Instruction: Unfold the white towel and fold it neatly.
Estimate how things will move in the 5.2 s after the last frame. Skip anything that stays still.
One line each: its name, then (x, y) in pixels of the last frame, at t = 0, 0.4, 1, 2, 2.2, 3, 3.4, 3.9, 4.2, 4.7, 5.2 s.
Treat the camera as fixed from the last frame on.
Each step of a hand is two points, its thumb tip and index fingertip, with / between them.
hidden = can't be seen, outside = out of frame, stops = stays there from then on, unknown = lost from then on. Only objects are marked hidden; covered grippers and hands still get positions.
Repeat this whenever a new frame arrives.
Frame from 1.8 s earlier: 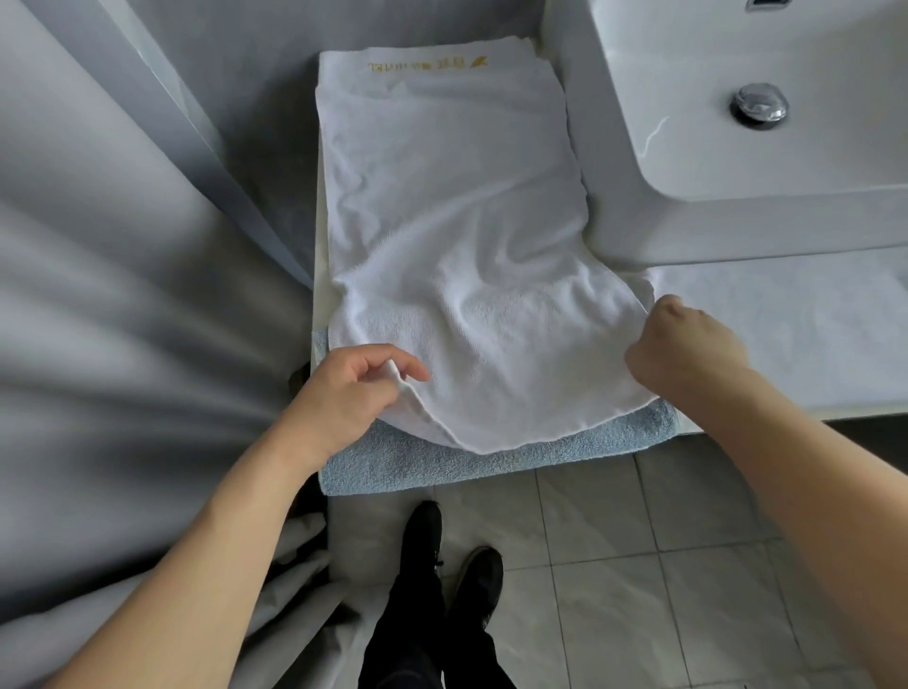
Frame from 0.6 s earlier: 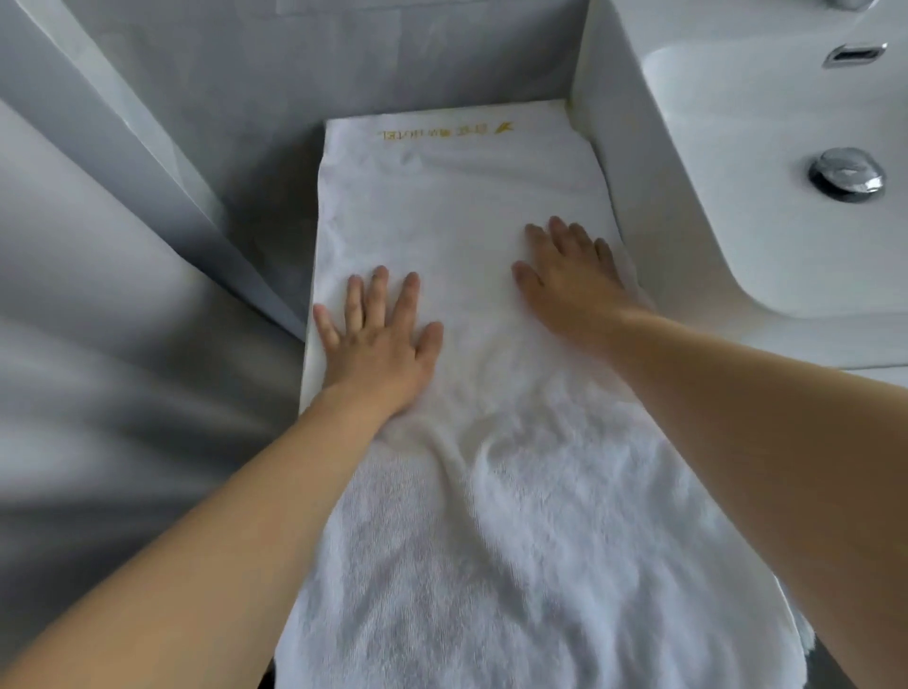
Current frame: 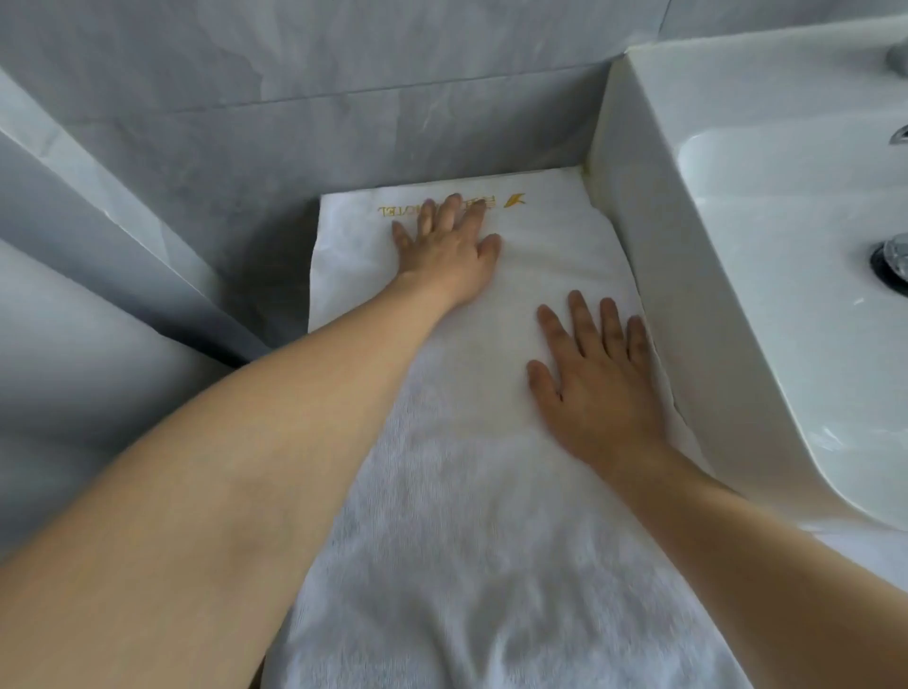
white hotel towel with gold lettering: (497, 455) (485, 442) (479, 436) (483, 432) (485, 428) (489, 423) (485, 412) (487, 409) (492, 419) (478, 432) (481, 446)
left hand: (487, 235)/(476, 201) (562, 223)/(554, 182) (586, 227)/(578, 179) (500, 288)/(481, 242) (508, 283)/(480, 229) (469, 298)/(439, 240) (440, 286)/(408, 236) (463, 315)/(450, 259) (446, 344)/(426, 283) (447, 342)/(427, 281) (419, 407)/(394, 336)
right hand: (536, 360)/(548, 307) (540, 364)/(545, 312) (558, 355)/(573, 306) (564, 353)/(569, 303) (563, 354)/(569, 304) (507, 252)/(511, 209) (498, 254)/(514, 206) (502, 254)/(515, 207) (502, 254)/(515, 208) (497, 317)/(507, 270) (497, 313)/(507, 266)

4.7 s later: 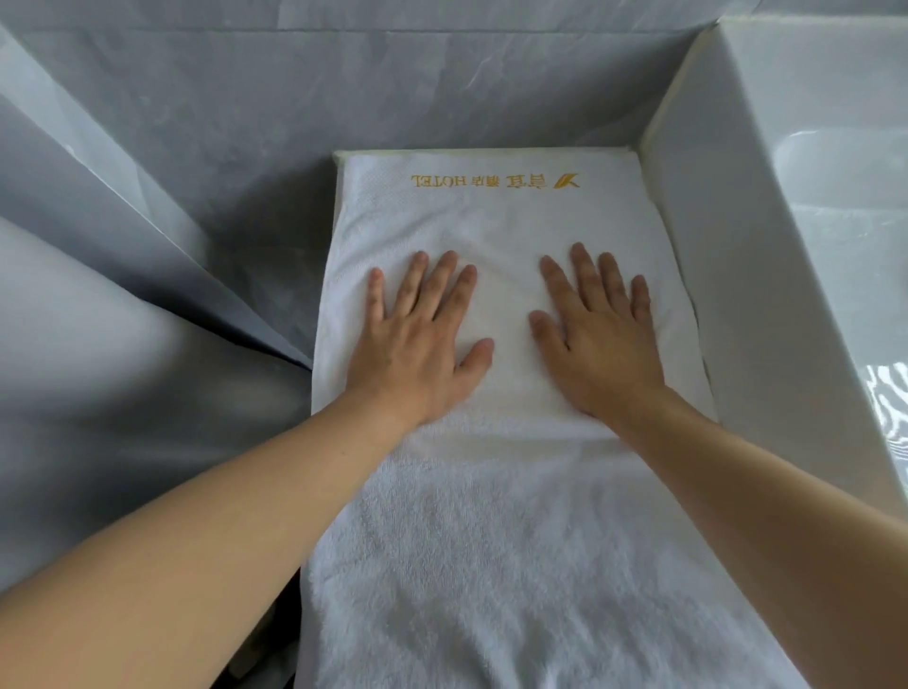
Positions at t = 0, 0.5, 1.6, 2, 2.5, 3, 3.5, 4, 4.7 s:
white hotel towel with gold lettering: (511, 433) (516, 449) (514, 492) (511, 495) (504, 476) (510, 476) (518, 515) (542, 565) outside
left hand: (485, 336)/(462, 264) (456, 408)/(428, 326) (461, 398)/(431, 314) (470, 371)/(435, 292) (458, 239)/(425, 187) (547, 249)/(531, 197) (476, 529)/(465, 437) (479, 525)/(468, 431) outside
right hand: (540, 312)/(551, 258) (541, 308)/(552, 254) (586, 413)/(618, 343) (586, 405)/(618, 337) (589, 408)/(615, 338) (591, 407)/(617, 336) (592, 408)/(617, 339) (658, 512)/(645, 435) outside

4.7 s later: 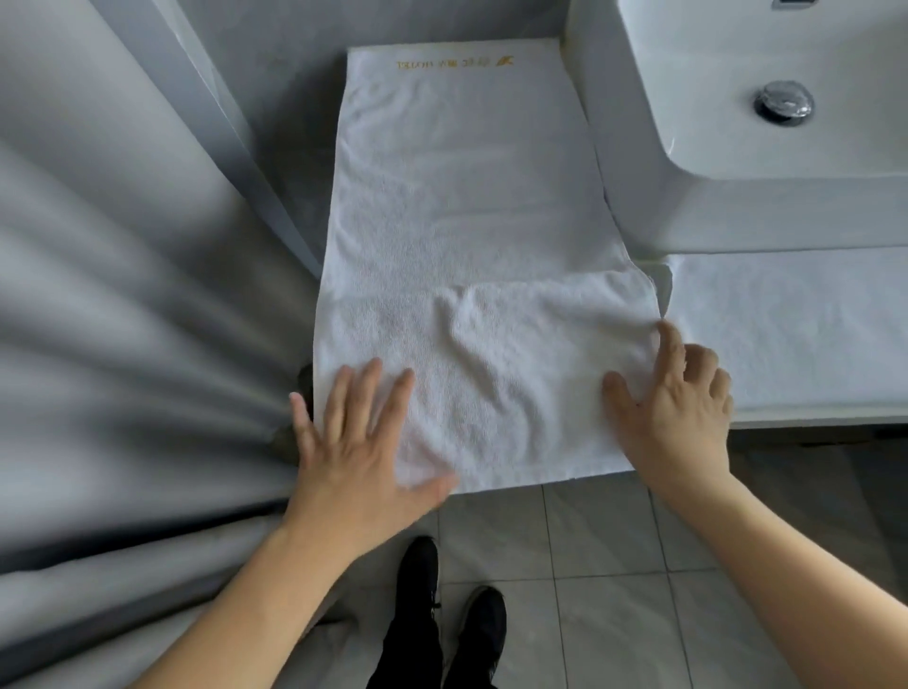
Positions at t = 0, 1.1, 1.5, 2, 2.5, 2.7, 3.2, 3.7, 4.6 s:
white hotel towel with gold lettering: (475, 270) (458, 193) (447, 170) (458, 152) (459, 166) (459, 164) (461, 169) (463, 166) (459, 159)
left hand: (455, 472)/(401, 363) (276, 189)/(285, 220) (282, 144)/(294, 151) (316, 44)/(329, 55) (331, 51)/(337, 50) (339, 42)/(340, 54) (364, 41)/(357, 56) (372, 38)/(363, 57) (350, 33)/(360, 65)
right hand: (613, 375)/(666, 323) (619, 195)/(631, 161) (585, 100)/(578, 119) (574, 10)/(573, 18) (553, 37)/(567, 39) (555, 36)/(569, 39) (541, 47)/(558, 49) (535, 43)/(549, 43) (534, 35)/(546, 45)

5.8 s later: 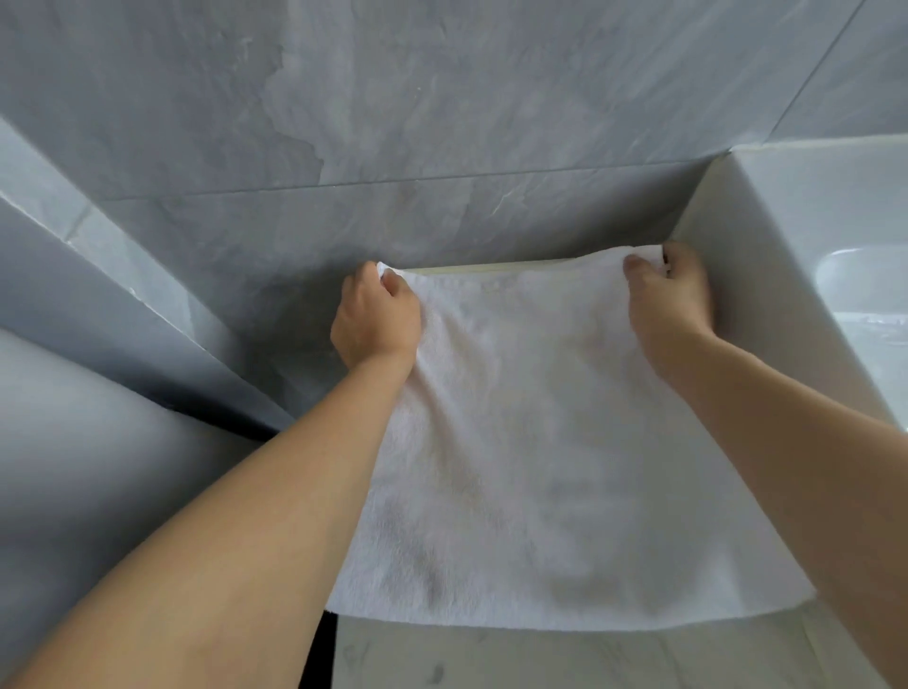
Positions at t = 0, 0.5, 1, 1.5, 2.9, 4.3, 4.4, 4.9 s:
white hotel towel with gold lettering: (546, 440) (532, 450) (578, 432) (494, 569) (530, 444) (538, 428) stops
left hand: (380, 274)/(378, 279) (298, 263)/(309, 245) (114, 235)/(242, 275) (35, 251)/(176, 306) (379, 257)/(368, 278) (449, 343)/(416, 296) (464, 374)/(431, 320) (480, 438)/(453, 369)
right hand: (635, 258)/(635, 264) (755, 226)/(766, 226) outside (866, 299)/(784, 360) (638, 280)/(648, 240) (598, 344)/(610, 294) (596, 346)/(609, 296) (607, 351)/(614, 311)

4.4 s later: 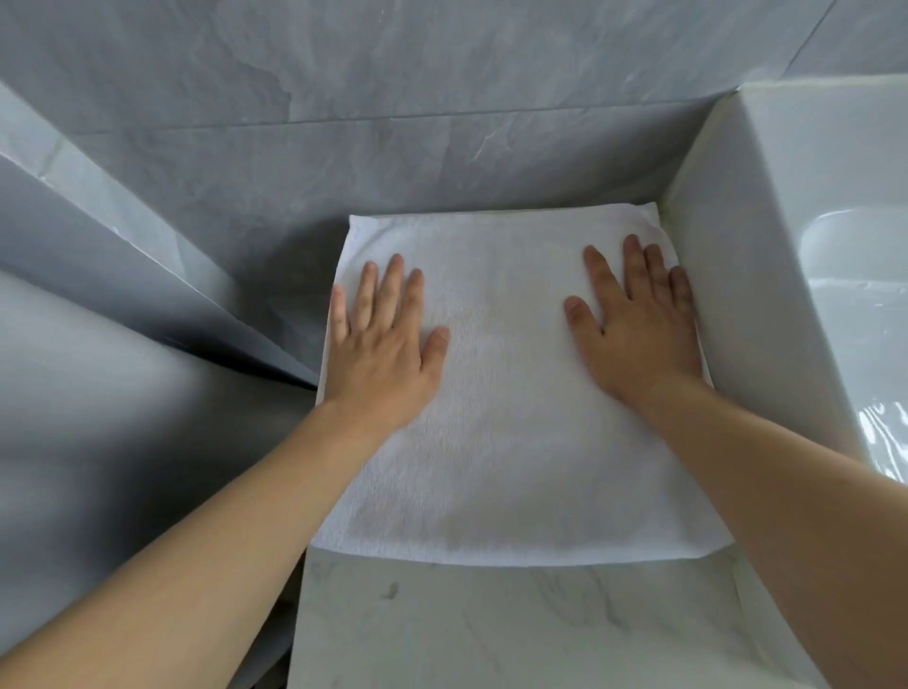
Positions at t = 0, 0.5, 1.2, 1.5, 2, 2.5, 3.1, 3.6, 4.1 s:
white hotel towel with gold lettering: (514, 381) (512, 363) (516, 340) (518, 338) (519, 343) (514, 345) (491, 352) (536, 488) (532, 445)
left hand: (436, 323)/(408, 266) (447, 386)/(427, 317) (505, 430)/(481, 353) (496, 483)/(486, 401) (419, 499)/(382, 414) (406, 568)/(424, 472) (326, 571)/(337, 590) (240, 649)/(239, 644) (320, 431)/(328, 444)
right hand: (577, 299)/(598, 246) (582, 306)/(597, 263) (577, 446)/(585, 378) (576, 444)/(584, 377) (580, 468)/(594, 399) (552, 540)/(571, 435) (670, 569)/(637, 525) (770, 647)/(741, 598) (654, 419)/(655, 388)

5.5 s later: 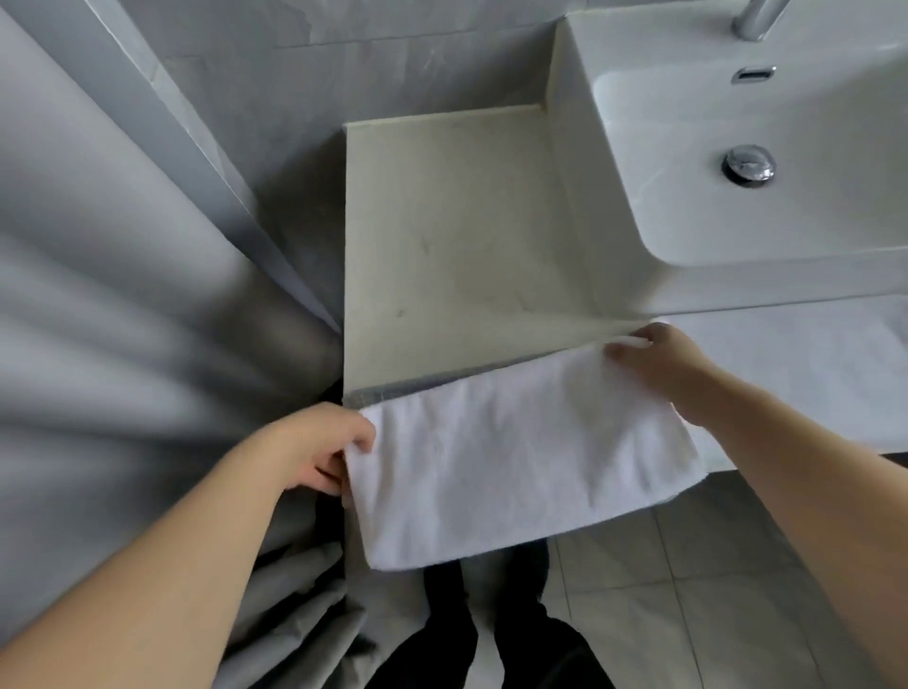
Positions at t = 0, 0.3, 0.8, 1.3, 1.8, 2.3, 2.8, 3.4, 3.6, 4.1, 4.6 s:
white towel with small gold logo: hidden hidden outside outside outside outside outside (484, 224) (463, 214) (479, 302) (484, 319)
left hand: (370, 441)/(373, 435) (515, 434)/(496, 377) (773, 407)/(743, 350) outside outside outside (894, 275)/outside (409, 237)/(409, 220) (404, 250)/(393, 233) (374, 223)/(389, 200) (411, 222)/(386, 231)
right hand: (612, 346)/(614, 343) (603, 392)/(592, 343) outside outside outside outside outside (554, 203)/(565, 186) (535, 207)/(531, 171) (482, 211)/(477, 224) (478, 281)/(461, 283)

